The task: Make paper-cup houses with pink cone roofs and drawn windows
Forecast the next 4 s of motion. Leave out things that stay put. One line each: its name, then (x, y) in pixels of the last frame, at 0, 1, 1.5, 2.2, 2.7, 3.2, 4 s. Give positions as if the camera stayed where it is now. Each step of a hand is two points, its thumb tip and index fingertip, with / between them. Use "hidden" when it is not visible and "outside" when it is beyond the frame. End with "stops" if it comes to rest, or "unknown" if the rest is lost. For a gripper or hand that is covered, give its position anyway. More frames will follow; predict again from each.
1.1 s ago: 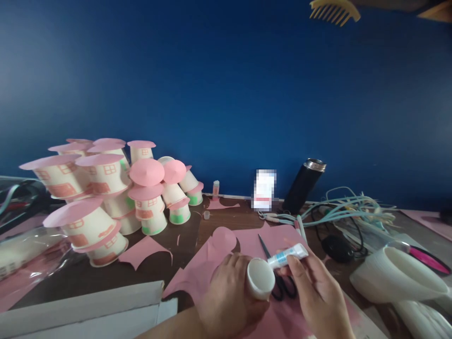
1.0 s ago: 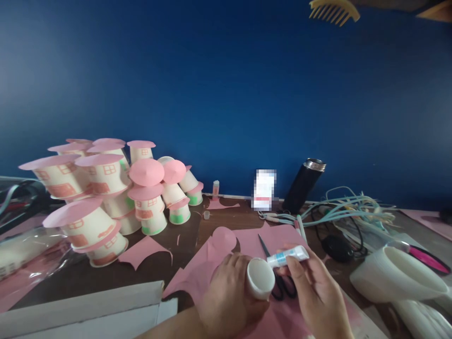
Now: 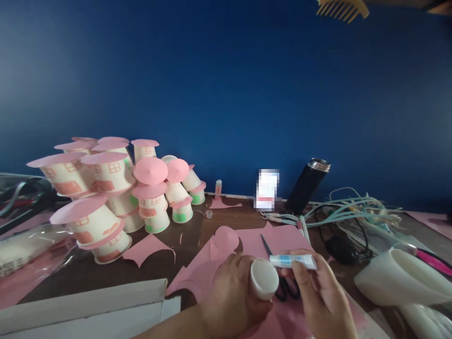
white and blue glue tube: (292, 261) (320, 245) (317, 243) (329, 241) (285, 257) (277, 259) (278, 255)
left hand: (263, 298)/(260, 269) (258, 294)/(255, 254) (263, 304)/(257, 256) (236, 237)/(235, 231) (262, 310)/(260, 261) (266, 301)/(260, 269) (265, 302)/(260, 270)
right hand: (292, 262)/(289, 259) (321, 240)/(317, 238) (315, 241)/(318, 244) (322, 236)/(323, 241) (277, 264)/(272, 259) (273, 263)/(272, 262) (272, 261)/(271, 257)

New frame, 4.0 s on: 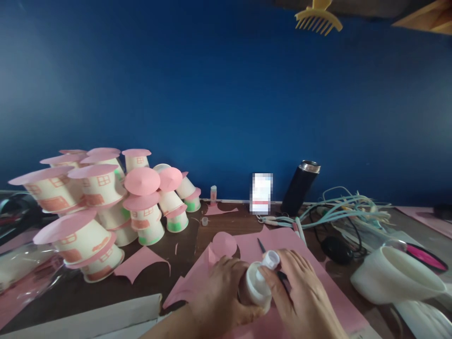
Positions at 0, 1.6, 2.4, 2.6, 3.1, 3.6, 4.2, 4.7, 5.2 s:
white paper cup: (256, 287) (268, 297) (268, 297) (268, 297) (268, 297) (268, 297) (268, 297) (268, 297) (258, 283)
white and blue glue tube: (267, 265) (308, 246) (321, 249) (325, 250) stops
pink paper cone roof: (224, 246) (224, 246) (225, 248) (226, 250) (255, 241) (273, 263) (271, 276) (245, 229) (247, 230)
left hand: (263, 311)/(257, 276) (213, 232)/(216, 232) (227, 225)/(223, 221) (227, 233)/(223, 232) (253, 225)/(244, 221) (273, 233)/(266, 242) (262, 261)/(253, 271) (230, 225)/(228, 230) (232, 227)/(229, 231)
right hand: (267, 267)/(267, 263) (309, 237)/(316, 237) (301, 243)/(295, 238) (297, 244)/(291, 241) (287, 246)/(278, 249) (291, 257)/(298, 274) (288, 257)/(295, 275) (260, 318)/(272, 238) (265, 296)/(265, 242)

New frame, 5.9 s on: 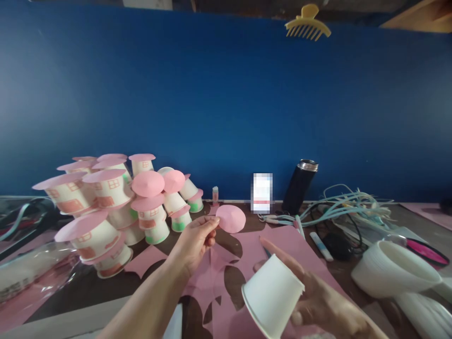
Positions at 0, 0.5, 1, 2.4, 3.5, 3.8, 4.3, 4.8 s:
white paper cup: (273, 295) (253, 279) (251, 292) stops
pink paper cone roof: (230, 218) (251, 242) (257, 260) (257, 266) stops
left hand: (221, 218)/(217, 222) (238, 234)/(232, 241) (247, 250)/(239, 253) (250, 265)/(240, 269) (252, 269)/(241, 274) (253, 270)/(242, 275) (255, 271)/(242, 275) (256, 271)/(243, 276)
right hand: (297, 324)/(265, 245) (261, 289)/(261, 241) (269, 287)/(269, 234) (270, 254)/(267, 243) (268, 257)/(264, 246) (266, 257)/(263, 247) stops

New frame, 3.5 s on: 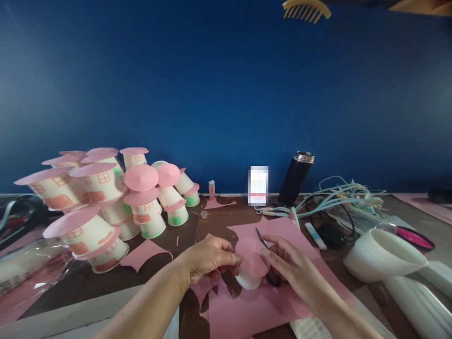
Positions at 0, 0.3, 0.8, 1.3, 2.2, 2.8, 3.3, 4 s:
right hand: (263, 247)/(260, 237) (261, 247)/(258, 238) (260, 248)/(259, 238) (259, 247)/(258, 239) (258, 261)/(249, 241) (244, 269)/(243, 248) (243, 275)/(241, 251) (248, 287)/(245, 264)

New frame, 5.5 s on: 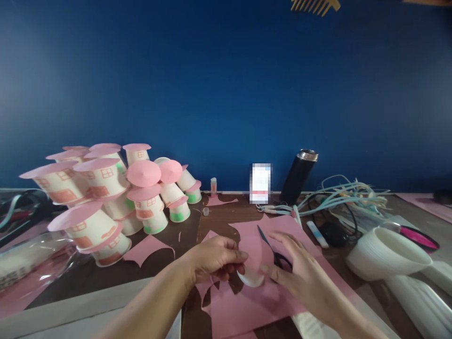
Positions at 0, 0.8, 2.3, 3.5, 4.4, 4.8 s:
white paper cup: (250, 278) (250, 278) (250, 278) (246, 224) stops
pink paper cone roof: (256, 254) (255, 255) (256, 254) (250, 248) (250, 243) (253, 243)
left hand: (256, 255)/(241, 261) (255, 256)/(241, 260) (257, 258)/(242, 262) (246, 248)/(245, 223) (234, 248)/(243, 223) (236, 253)/(245, 225)
right hand: (263, 260)/(269, 233) (265, 253)/(265, 235) (256, 231)/(258, 225) (294, 228)/(280, 224) (248, 272)/(244, 238) (248, 264)/(244, 233)

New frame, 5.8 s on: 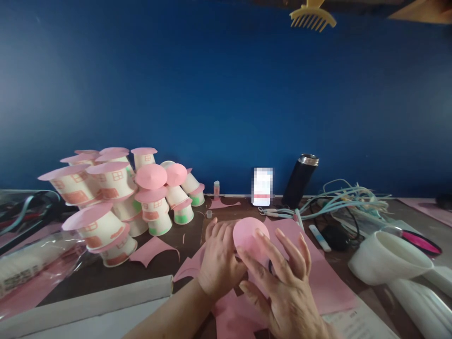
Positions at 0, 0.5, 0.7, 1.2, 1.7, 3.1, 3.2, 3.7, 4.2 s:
white paper cup: hidden hidden hidden hidden hidden (232, 246) (241, 242) (244, 253) hidden
pink paper cone roof: (251, 239) (247, 236) (246, 234) (244, 233) (244, 233) (239, 228) (239, 223) (251, 238) (259, 247)
left hand: (240, 246)/(243, 225) (243, 243)/(240, 222) (243, 244)/(238, 221) (244, 243)/(234, 220) (245, 242)/(235, 219) (242, 237)/(230, 217) (245, 238)/(234, 222) (252, 254)/(245, 227) (257, 264)/(255, 233)
right hand: (248, 272)/(239, 248) (252, 273)/(244, 250) (256, 273)/(246, 251) (263, 271)/(253, 251) (263, 267)/(251, 248) (272, 254)/(272, 231) (271, 252)/(271, 232) (273, 239)/(265, 241) (272, 242)/(274, 256)

